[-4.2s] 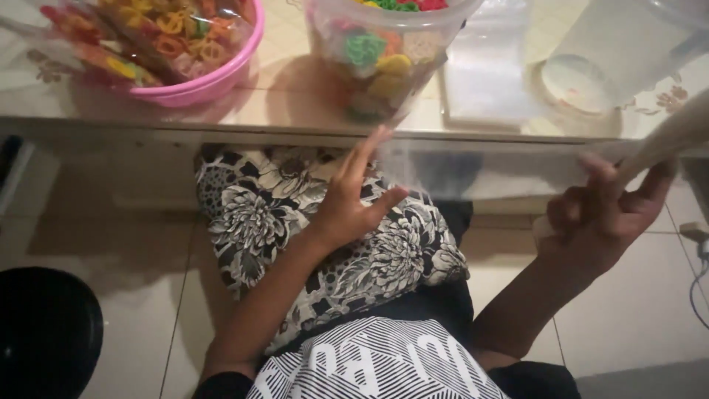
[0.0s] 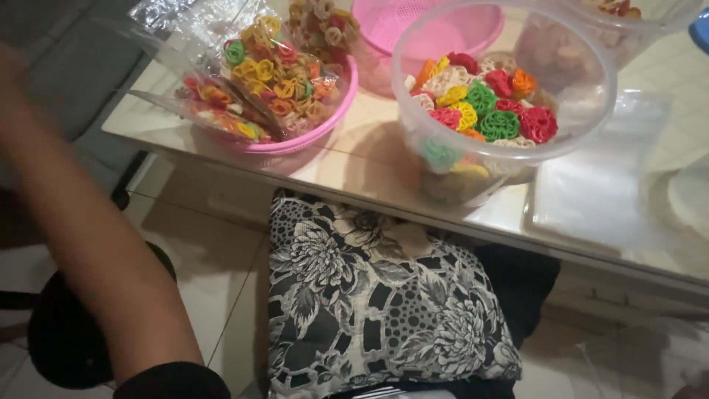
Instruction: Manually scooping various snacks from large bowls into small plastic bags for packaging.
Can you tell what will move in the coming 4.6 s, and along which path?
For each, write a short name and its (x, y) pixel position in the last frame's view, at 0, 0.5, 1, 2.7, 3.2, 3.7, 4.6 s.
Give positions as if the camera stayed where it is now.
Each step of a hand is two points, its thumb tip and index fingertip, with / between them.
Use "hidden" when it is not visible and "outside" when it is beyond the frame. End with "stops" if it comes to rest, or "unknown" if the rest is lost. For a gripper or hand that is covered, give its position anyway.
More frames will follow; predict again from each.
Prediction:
white plastic spoon: hidden hidden hidden hidden outside (668, 132) outside
small clear zip bag: hidden hidden hidden hidden (552, 278) (423, 255) (425, 258)
pink basket of bagged snacks: (271, 89) (293, 99) (322, 118) (299, 85) stops
left hand: outside/(16, 11) (183, 82)/(218, 83) (239, 46)/(250, 34) outside/(467, 18) (601, 304)/(555, 232) (417, 221)/(428, 213) (412, 228)/(423, 229)

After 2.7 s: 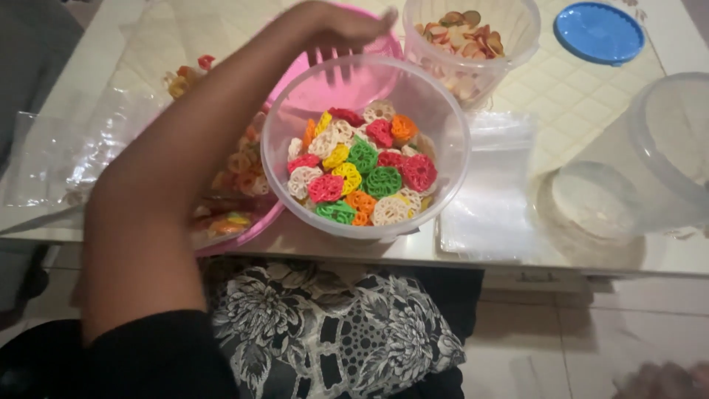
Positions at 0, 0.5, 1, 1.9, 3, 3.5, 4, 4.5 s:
white plastic spoon: hidden (629, 266) (553, 158) (461, 27) (558, 151) (481, 180) (505, 237) (440, 297)
small clear zip bag: hidden (498, 315) (377, 317) (380, 316) (370, 315) (381, 317) (339, 329) (242, 340)
left hand: (391, 12)/(355, 65) (545, 392)/(487, 300) (362, 285)/(370, 272) (359, 289)/(371, 285) (353, 287)/(364, 277) (367, 292)/(378, 292) (316, 305)/(322, 307) (223, 321)/(239, 329)
right hand: (675, 369)/(682, 376) (535, 364)/(593, 287) (694, 168)/(695, 152) (456, 44)/outside (521, 201)/(541, 173) (441, 222)/(477, 199) (459, 276)/(494, 259) (429, 357)/(440, 304)

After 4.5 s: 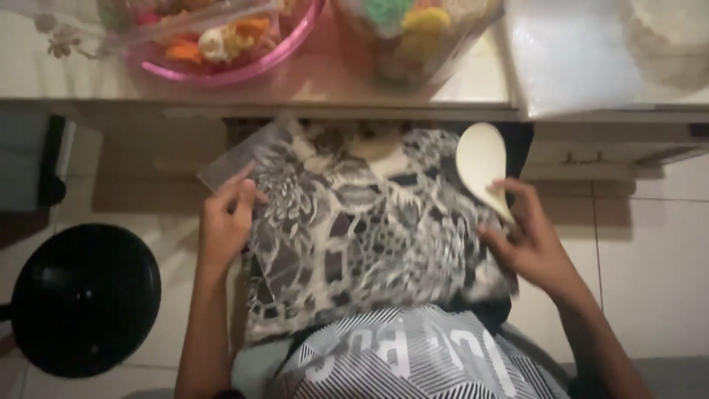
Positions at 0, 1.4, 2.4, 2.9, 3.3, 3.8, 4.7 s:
white plastic spoon: (485, 177) (445, 124) (455, 157) (449, 165) (419, 147) (433, 126) (408, 132)
small clear zip bag: (271, 205) (326, 152) (415, 233) (392, 225) (342, 259) (296, 238) (255, 210)
left hand: (251, 181)/(268, 196) (266, 148)/(267, 105) (445, 295)/(443, 174) (427, 255)/(404, 211) (355, 338)/(306, 237) (207, 262)/(204, 194) (171, 241)/(115, 126)
right hand: (466, 239)/(485, 186) (434, 192)/(435, 139) (434, 232)/(425, 220) (449, 234)/(429, 209) (413, 211)/(407, 168) (414, 214)/(413, 201) (390, 212)/(393, 204)

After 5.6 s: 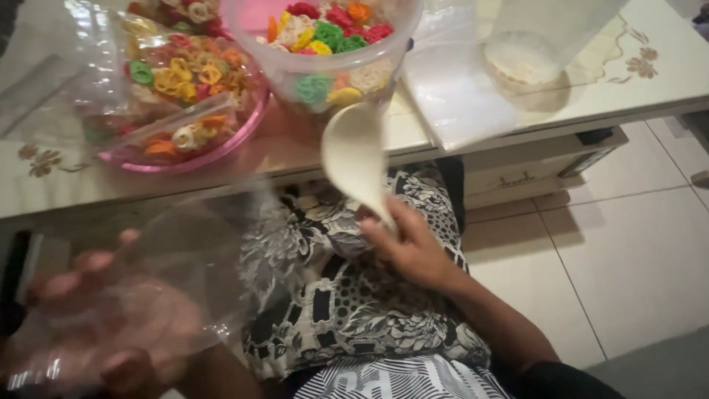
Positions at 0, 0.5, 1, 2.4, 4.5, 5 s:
white plastic spoon: (359, 166) (356, 96) (354, 24) hidden hidden (397, 55)
small clear zip bag: (155, 288) (283, 228) (324, 212) (335, 217) (327, 214) (334, 209)
red lattice cracker: hidden hidden (322, 33) hidden (314, 234) (322, 230)
left hand: (116, 361)/(38, 301) (317, 223)/(297, 184) (358, 216)/(316, 184) (365, 246)/(326, 173) (352, 236)/(315, 168) (363, 230)/(321, 171)

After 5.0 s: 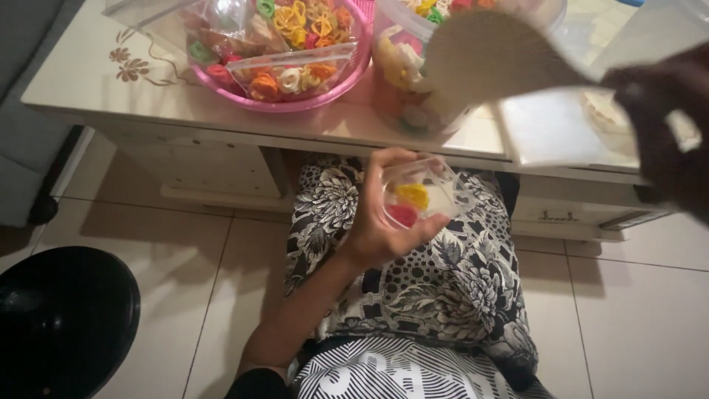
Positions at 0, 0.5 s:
white plastic spoon: (515, 64) (475, 13)
left hand: (443, 225)/(416, 157) (453, 223)/(428, 165)
right hand: (628, 108)/(612, 108) (611, 23)/(610, 11)

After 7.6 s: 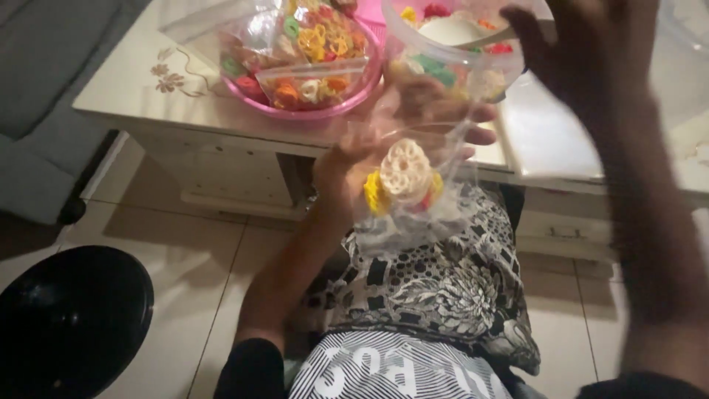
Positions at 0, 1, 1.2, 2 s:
small clear zip bag: (410, 177) (438, 155) (425, 158) (422, 177)
red lattice cracker: (422, 201) (439, 165) (432, 154) (436, 193)
yellow lattice cracker: (434, 186) (462, 157) (450, 157) (438, 220)
left hand: (387, 155)/(444, 96) (454, 182)/(446, 137) (452, 171)/(434, 138) (432, 148)/(443, 143)

